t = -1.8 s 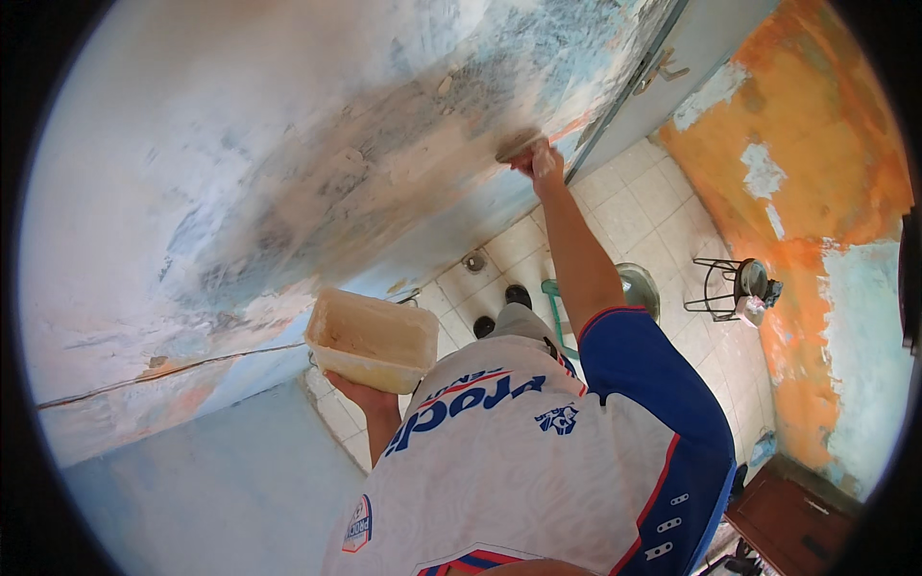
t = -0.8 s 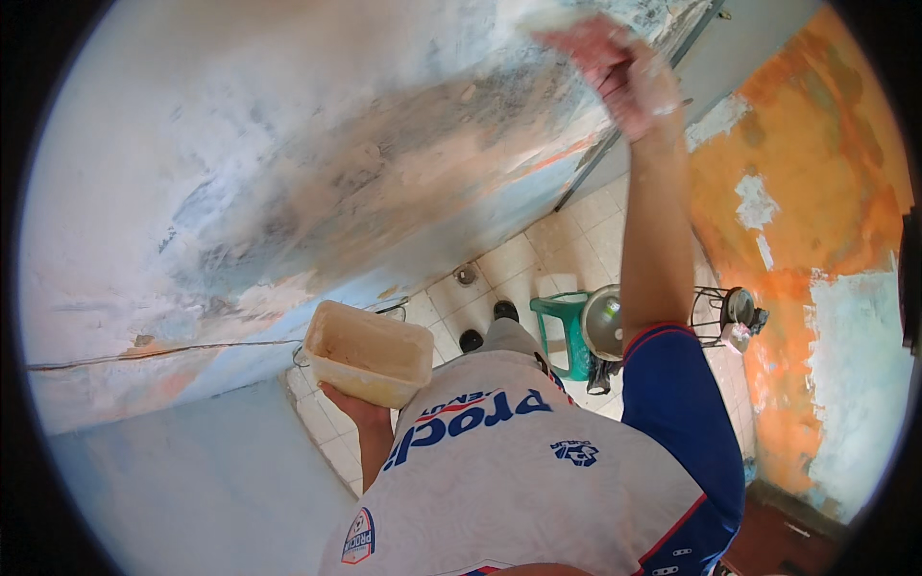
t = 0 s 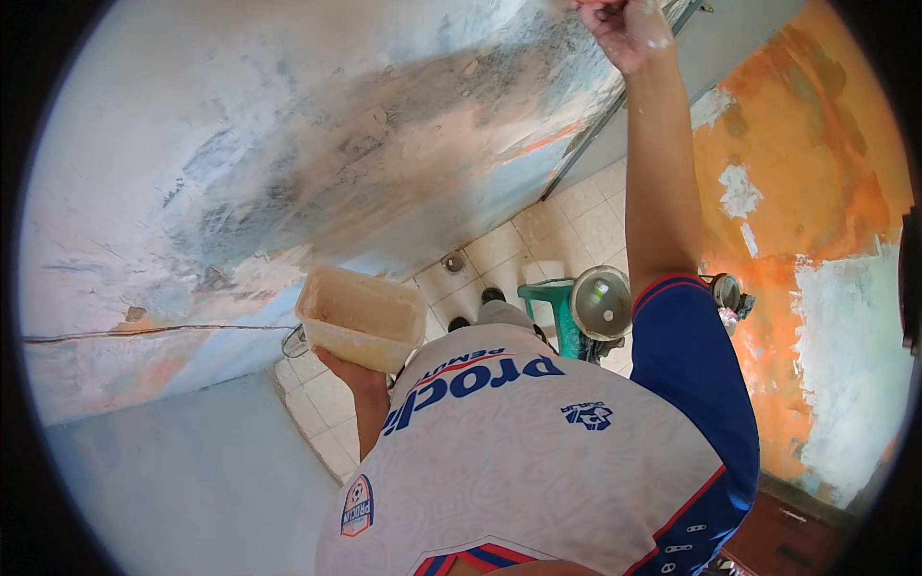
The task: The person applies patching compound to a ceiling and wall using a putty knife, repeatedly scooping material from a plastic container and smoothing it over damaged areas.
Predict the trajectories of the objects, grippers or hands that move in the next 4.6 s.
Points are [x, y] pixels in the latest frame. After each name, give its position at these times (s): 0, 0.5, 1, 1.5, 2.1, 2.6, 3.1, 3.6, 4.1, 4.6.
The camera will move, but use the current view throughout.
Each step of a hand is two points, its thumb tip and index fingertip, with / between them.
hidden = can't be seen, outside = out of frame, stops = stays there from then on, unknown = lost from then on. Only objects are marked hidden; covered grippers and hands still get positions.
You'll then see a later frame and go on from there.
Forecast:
translucent plastic putty tub: [360, 318] [372, 315] [363, 323] [362, 324] [371, 323] [377, 320] [380, 315] [384, 311] [364, 318] [369, 322]
red putty knife: [594, 4] [512, 64] [510, 145] [532, 128] [541, 48] [501, 22] [479, 136] [490, 175] [536, 66] [510, 142]
right hand: outside [540, 33]/[528, 39] [528, 128]/[514, 142] [557, 114]/[535, 116] [583, 49]/[560, 41] outside [499, 112]/[482, 118] [506, 156]/[489, 163] [570, 62]/[550, 55] [526, 125]/[513, 135]

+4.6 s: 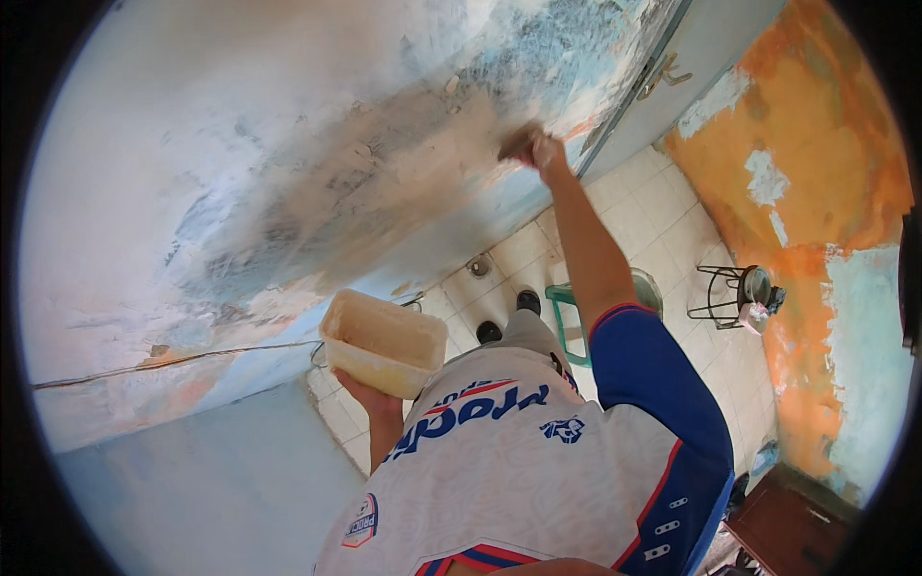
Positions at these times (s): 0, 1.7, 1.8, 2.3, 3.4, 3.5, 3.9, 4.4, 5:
translucent plastic putty tub: [383, 343] [436, 341] [433, 347] [419, 325] [433, 350] [434, 346] [439, 330] [442, 340] [446, 323]
red putty knife: [520, 147] [522, 159] [528, 112] [552, 159] [531, 156] [537, 126] [581, 49] [509, 144] [536, 159]
left hand: [332, 371]/[351, 334] [395, 383]/[404, 340] [396, 392]/[404, 350] [383, 370]/[388, 328] [399, 396]/[404, 353] unknown
right hand: [535, 127]/[522, 139] [529, 144]/[522, 149] [539, 89]/[528, 94] [563, 145]/[549, 153] [542, 133]/[530, 145] [548, 101]/[540, 112] [625, 45]/[598, 28] [519, 122]/[517, 133] [553, 156]/[540, 155]

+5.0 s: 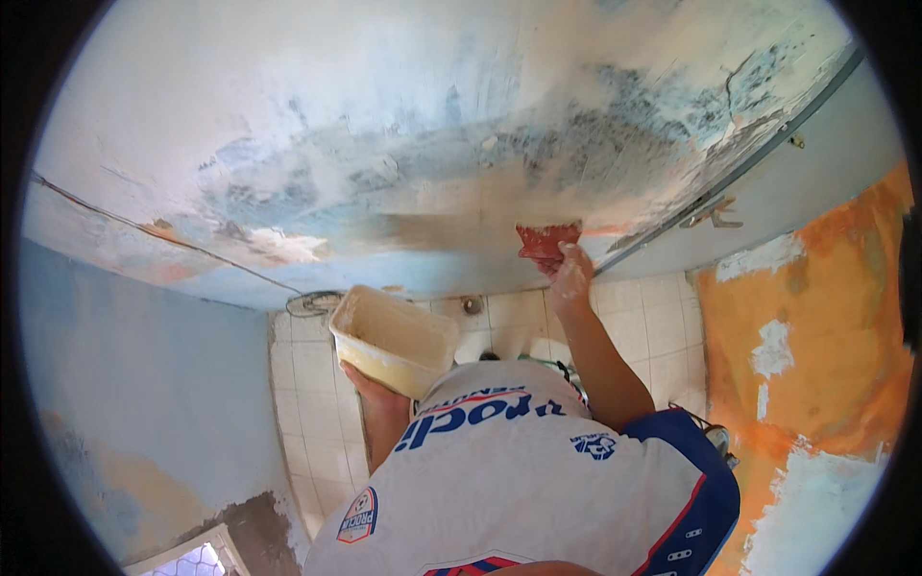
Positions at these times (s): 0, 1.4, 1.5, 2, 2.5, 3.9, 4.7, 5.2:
translucent plastic putty tub: [395, 340] [390, 349] [390, 349] [391, 349] [391, 348] [316, 295] [232, 357] [231, 381]
red putty knife: [547, 240] [512, 198] [523, 171] [491, 246] [516, 141] [371, 313] [242, 419] [234, 412]
right hand: [564, 245]/[554, 238] [537, 188]/[525, 190] [557, 175]/[540, 170] [500, 239]/[491, 239] [562, 149]/[543, 138] [417, 332]/[407, 308] [275, 444]/[251, 440] [252, 437]/[241, 419]

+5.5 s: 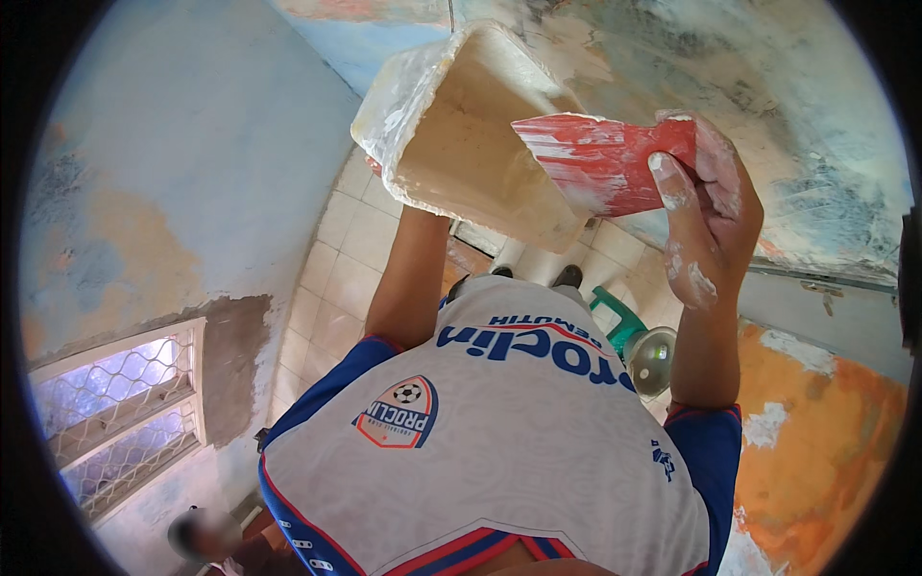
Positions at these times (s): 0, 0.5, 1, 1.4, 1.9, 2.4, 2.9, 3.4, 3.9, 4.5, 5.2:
translucent plastic putty tub: [473, 137] [456, 156] [480, 135] [503, 169] [517, 179] [523, 186] [510, 192] [527, 156] [540, 143] [502, 114] [476, 97]
red putty knife: [602, 161] [563, 181] [548, 177] [563, 190] [585, 197] [633, 200] [701, 210] [707, 223] [730, 194] [804, 155] [821, 158]
left hand: [370, 145]/[416, 86] [363, 154]/[410, 99] [393, 131]/[437, 97] [432, 132]/[475, 121] [470, 136]/[499, 135] [468, 147]/[501, 143] [450, 162]/[483, 152] [478, 122]/[509, 118] [501, 106]/[523, 111] [457, 80]/[488, 85] [436, 63]/[468, 72]
right hand: [663, 163]/[671, 116] [620, 176]/[623, 127] [590, 154]/[585, 115] [602, 165]/[596, 137] [621, 173]/[611, 152] [665, 190]/[656, 171] [712, 236]/[710, 218] [725, 237]/[717, 228] [743, 204]/[730, 198] [830, 162]/[818, 153] [842, 177]/[832, 164]

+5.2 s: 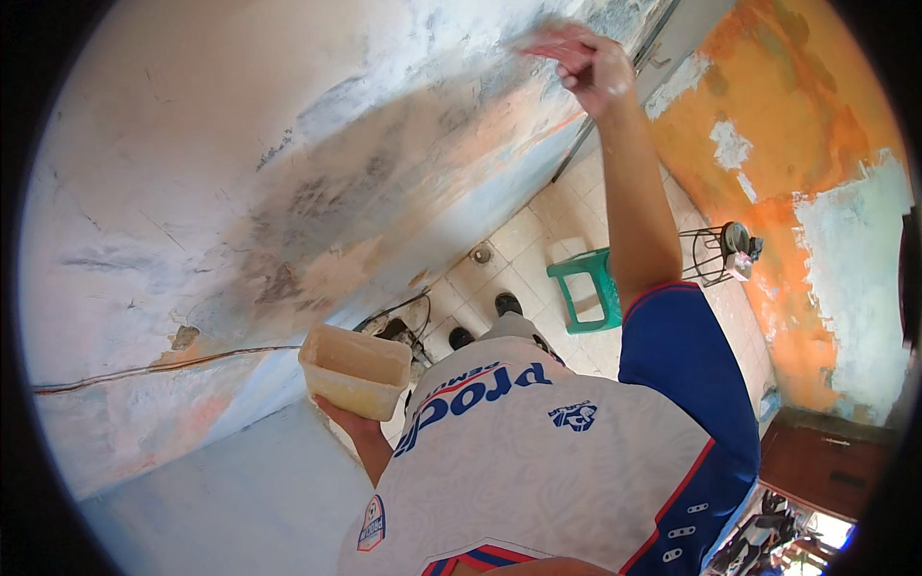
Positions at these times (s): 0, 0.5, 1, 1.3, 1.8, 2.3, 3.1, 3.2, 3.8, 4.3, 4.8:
translucent plastic putty tub: [354, 372] [346, 371] [351, 367] [352, 362] [356, 363] [366, 360] [404, 360] [417, 363] [463, 427] [485, 426] [467, 408]
red putty knife: [555, 48] [543, 47] [529, 72] [529, 152] [521, 153] [511, 148] [514, 74] [511, 53] [470, 99] [444, 121] [454, 187]
left hand: [312, 398]/[325, 364] [309, 401]/[321, 366] [308, 395]/[322, 359] [311, 390]/[324, 354] [314, 391]/[327, 356] [320, 388]/[334, 353] [356, 395]/[365, 355] [370, 401]/[378, 362] [436, 476]/[427, 440] [462, 477]/[449, 442] [435, 460]/[427, 422]
right hand: [584, 31]/[566, 37] [578, 27]/[551, 36] [565, 46]/[543, 53] [543, 141]/[530, 148] [545, 130]/[524, 138] [534, 132]/[517, 146] [525, 45]/[504, 56] [552, 43]/[526, 39] [489, 84]/[467, 90] [455, 91]/[441, 106] [453, 163]/[449, 176]

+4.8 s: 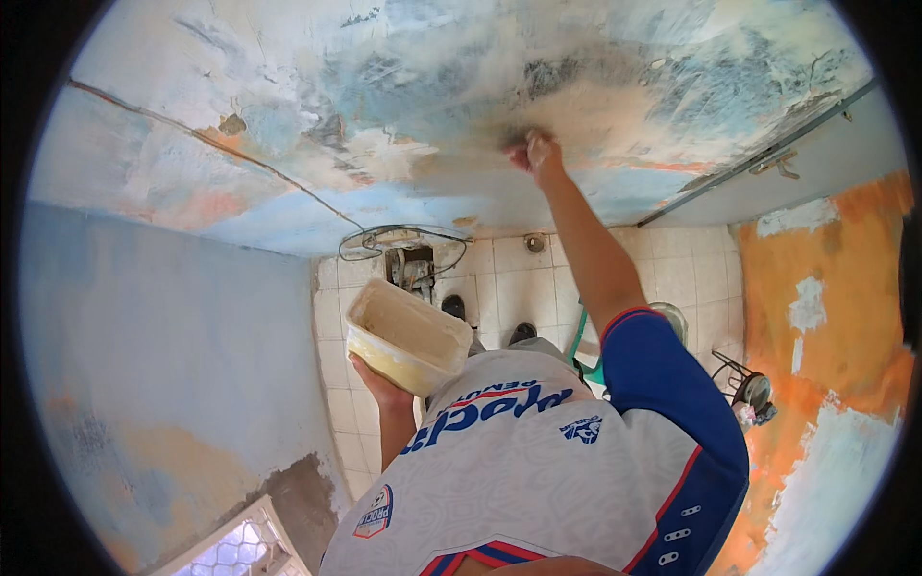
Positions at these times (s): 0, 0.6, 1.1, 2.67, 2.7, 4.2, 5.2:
translucent plastic putty tub: [408, 337] [363, 263] [346, 248] [337, 228] [337, 233] hidden hidden
red putty knife: [521, 151] [543, 168] [536, 180] [539, 135] [531, 135] [569, 363] [565, 352]
left hand: [350, 357]/[369, 326] [306, 267]/[337, 246] [296, 242]/[326, 225] [299, 233]/[335, 212] [302, 231]/[336, 210] unknown
right hand: [533, 130]/[523, 139] [557, 157]/[543, 157] [563, 169]/[540, 174] [530, 146]/[528, 143] [534, 154]/[534, 143] [569, 369]/[546, 358] [599, 351]/[585, 335]

